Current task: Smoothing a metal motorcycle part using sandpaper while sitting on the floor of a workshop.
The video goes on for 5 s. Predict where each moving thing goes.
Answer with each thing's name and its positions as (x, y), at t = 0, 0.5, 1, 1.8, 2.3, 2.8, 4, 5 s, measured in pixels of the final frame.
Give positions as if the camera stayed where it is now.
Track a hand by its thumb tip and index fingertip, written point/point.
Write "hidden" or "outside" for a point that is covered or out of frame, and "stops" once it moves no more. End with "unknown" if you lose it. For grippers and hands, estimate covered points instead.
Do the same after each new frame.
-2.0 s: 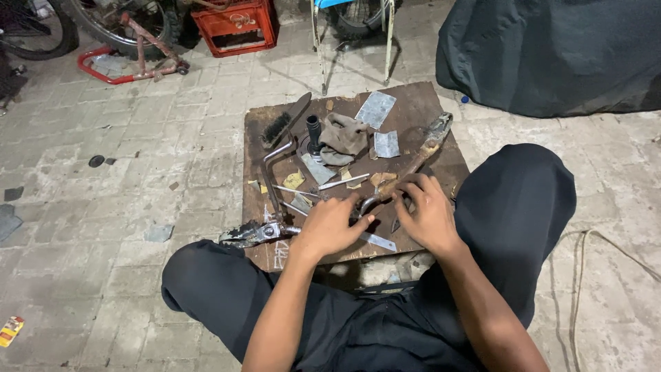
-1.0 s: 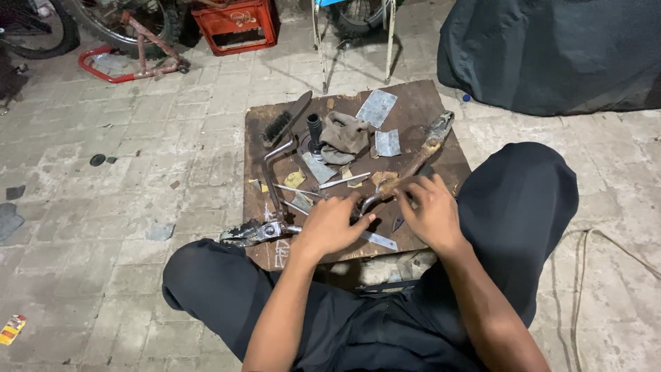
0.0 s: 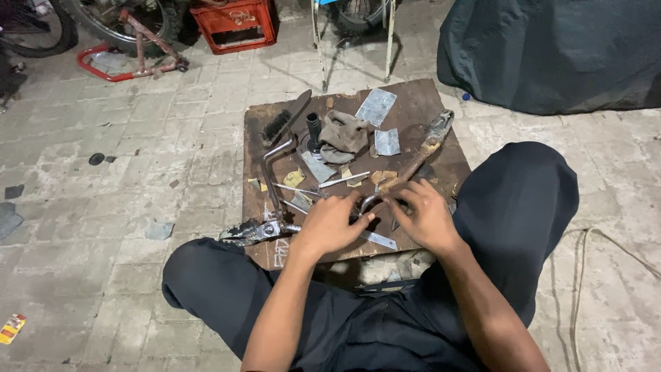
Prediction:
small worn brown sandpaper piece: (390, 195) (396, 192) (390, 195) (398, 191) (395, 192) (395, 192) (403, 189) (395, 190)
right hand: (391, 204)/(393, 202) (392, 198)/(395, 198) (389, 204)/(390, 202) (397, 198)/(399, 197) (394, 198)/(399, 198) (391, 199)/(396, 198) (399, 194)/(403, 193) (393, 198)/(396, 196)

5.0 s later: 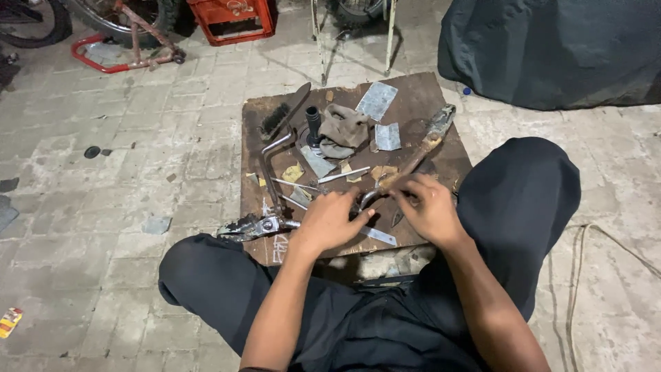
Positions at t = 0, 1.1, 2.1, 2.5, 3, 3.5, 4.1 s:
right hand: (393, 197)/(397, 195) (402, 190)/(410, 193) (396, 195)/(402, 193) (395, 196)/(398, 195) (390, 195)/(391, 196) (402, 188)/(404, 188) (399, 187)/(404, 191)

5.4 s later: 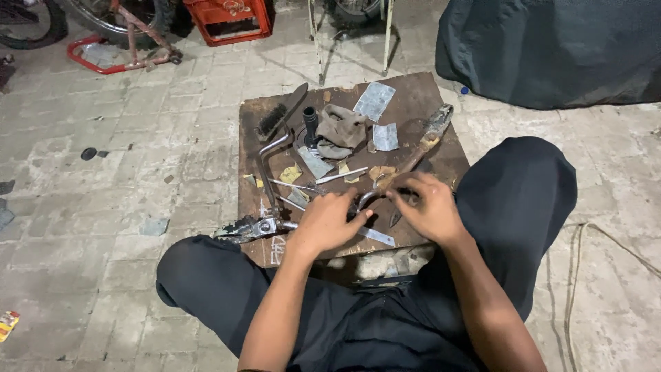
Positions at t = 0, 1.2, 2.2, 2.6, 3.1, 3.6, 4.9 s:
small worn brown sandpaper piece: (393, 190) (398, 212) (393, 221) (383, 209) (380, 206) (381, 206) (396, 187)
right hand: (392, 196)/(393, 191) (408, 210)/(409, 208) (391, 229)/(392, 222) (392, 220)/(394, 213) (390, 215)/(392, 211) (391, 217)/(388, 206) (396, 197)/(396, 188)

